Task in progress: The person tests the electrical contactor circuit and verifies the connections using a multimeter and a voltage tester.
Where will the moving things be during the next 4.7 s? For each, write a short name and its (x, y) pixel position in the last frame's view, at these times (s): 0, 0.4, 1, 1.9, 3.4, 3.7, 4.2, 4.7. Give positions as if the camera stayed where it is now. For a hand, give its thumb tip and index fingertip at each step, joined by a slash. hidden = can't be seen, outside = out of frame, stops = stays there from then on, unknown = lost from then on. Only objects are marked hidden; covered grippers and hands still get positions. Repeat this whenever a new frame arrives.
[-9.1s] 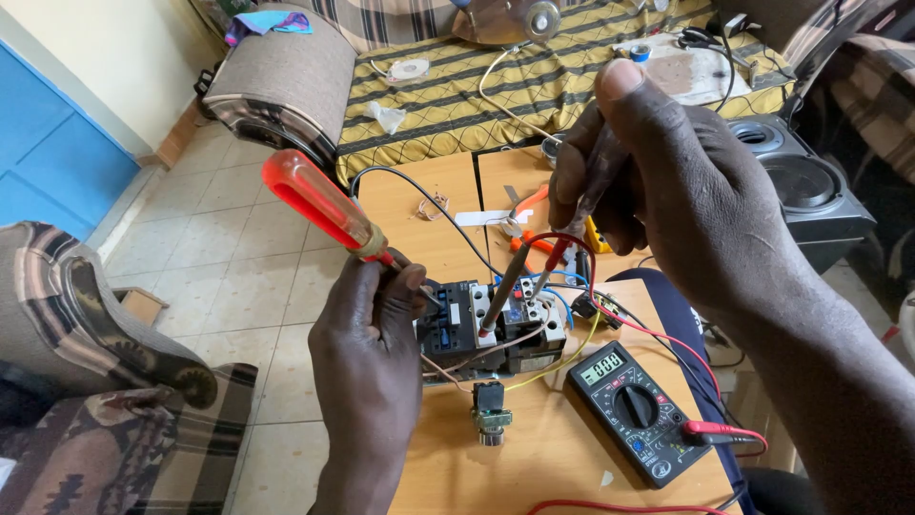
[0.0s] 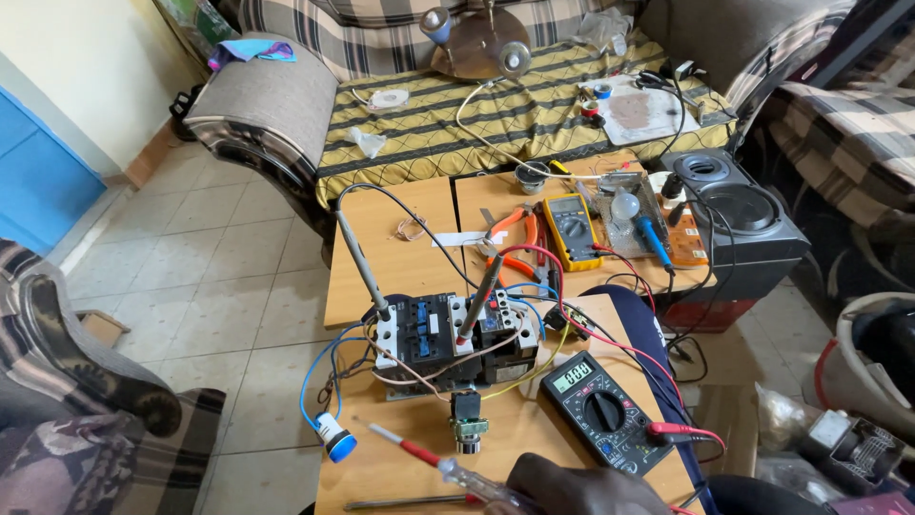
clear-handled voltage tester: hidden (449, 488) (308, 451) (285, 451) (320, 404) (321, 401) (293, 372) (311, 385)
multimeter probe with red lead: (479, 299) (479, 299) (479, 299) (479, 299) (489, 296) (497, 308) stops
left hand: (438, 496)/(434, 449) (420, 504)/(427, 482) (333, 492)/(356, 468) (312, 481)/(352, 468) (362, 406)/(360, 389) (354, 399)/(358, 389) (325, 370)/(335, 359) (347, 384)/(356, 378)

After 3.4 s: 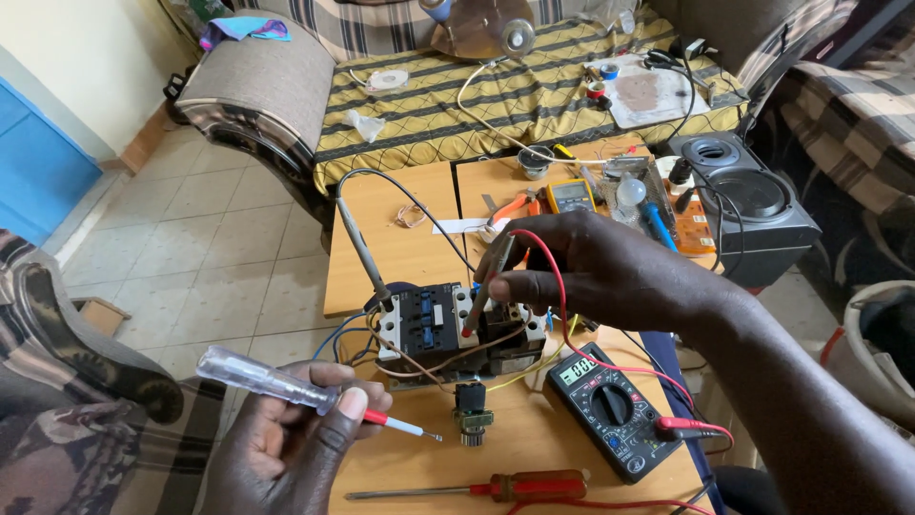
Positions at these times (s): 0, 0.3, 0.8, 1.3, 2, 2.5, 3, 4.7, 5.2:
clear-handled voltage tester: (312, 396) (314, 393) (281, 365) (300, 379) (293, 335) (319, 323) (329, 316) stops
left hand: (356, 398)/(354, 381) (347, 392)/(352, 381) (314, 363)/(326, 351) (337, 378)/(347, 371) (331, 326)/(333, 320) (360, 318)/(357, 309) (367, 313)/(363, 308) (365, 310)/(364, 305) (368, 308)/(373, 312)
right hand: (488, 292)/(485, 300) (540, 260)/(531, 260) (590, 301)/(587, 288) (528, 480)/(522, 463) (519, 484)/(526, 469) (526, 469)/(528, 463) (520, 479)/(539, 476) unknown

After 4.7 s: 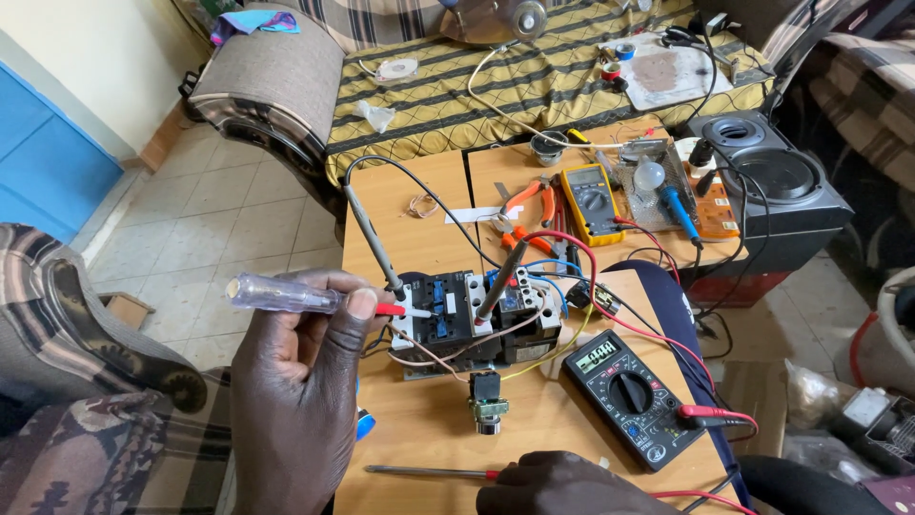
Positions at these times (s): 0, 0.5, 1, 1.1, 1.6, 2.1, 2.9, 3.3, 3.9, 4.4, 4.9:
clear-handled voltage tester: (323, 300) (329, 301) (332, 301) (336, 301) (337, 291) (340, 285) (351, 288) (346, 290) (347, 268) (356, 245) (362, 237)
left hand: (359, 296)/(359, 291) (362, 294)/(369, 298) (372, 297)/(371, 301) (375, 296)/(380, 302) (374, 288)/(374, 291) (378, 285)/(377, 290) (391, 290)/(385, 290) (384, 288)/(384, 291) (382, 267)/(380, 272) (394, 247)/(388, 250) (400, 240)/(392, 241)

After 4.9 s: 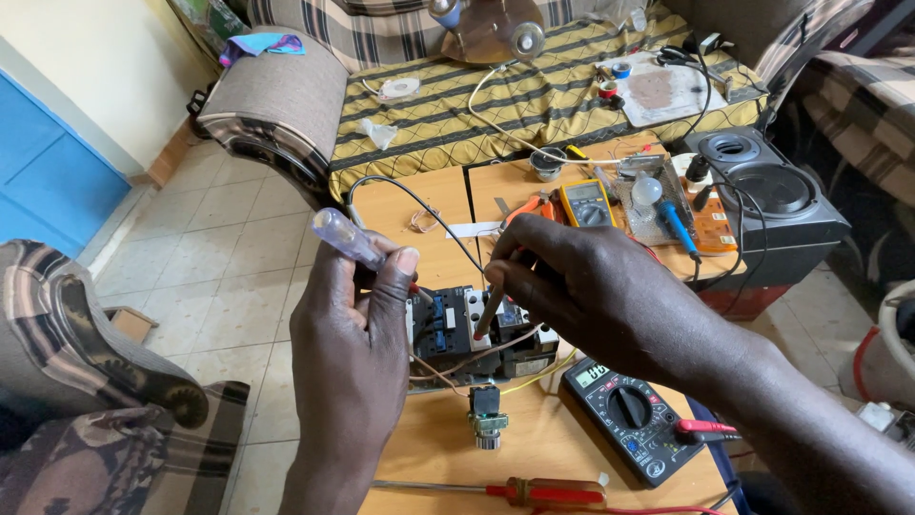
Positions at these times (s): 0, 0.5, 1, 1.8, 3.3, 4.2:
clear-handled voltage tester: (367, 253) (389, 251) (386, 252) (362, 272) (371, 277) (360, 282)
left hand: (404, 256)/(396, 257) (423, 256)/(416, 258) (419, 257)/(413, 261) (401, 272)/(397, 277) (414, 282)/(403, 283) (400, 281)/(392, 279)
right hand: (493, 275)/(507, 284) (494, 272)/(505, 279) (493, 272)/(505, 280) (495, 274)/(506, 285) (481, 271)/(496, 291) (487, 314)/(494, 283)

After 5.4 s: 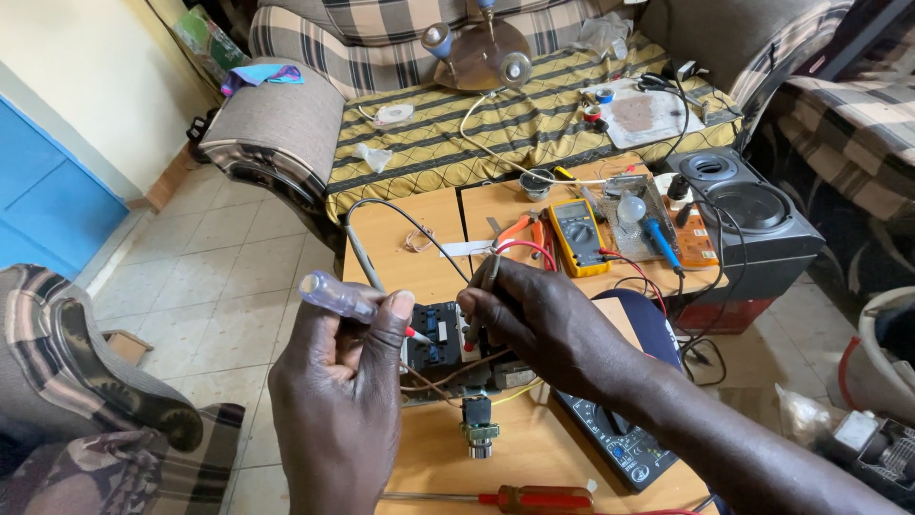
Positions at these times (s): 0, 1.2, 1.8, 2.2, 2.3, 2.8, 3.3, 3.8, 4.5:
clear-handled voltage tester: (362, 310) (375, 301) (371, 268) (382, 256) (384, 254) (387, 257) (381, 255) (367, 288) (385, 286)
left hand: (404, 301)/(387, 317) (418, 299)/(406, 308) (411, 259)/(395, 279) (422, 248)/(406, 275) (424, 248)/(407, 274) (428, 253)/(409, 274) (423, 252)/(409, 261) (406, 282)/(394, 292) (426, 286)/(413, 298)

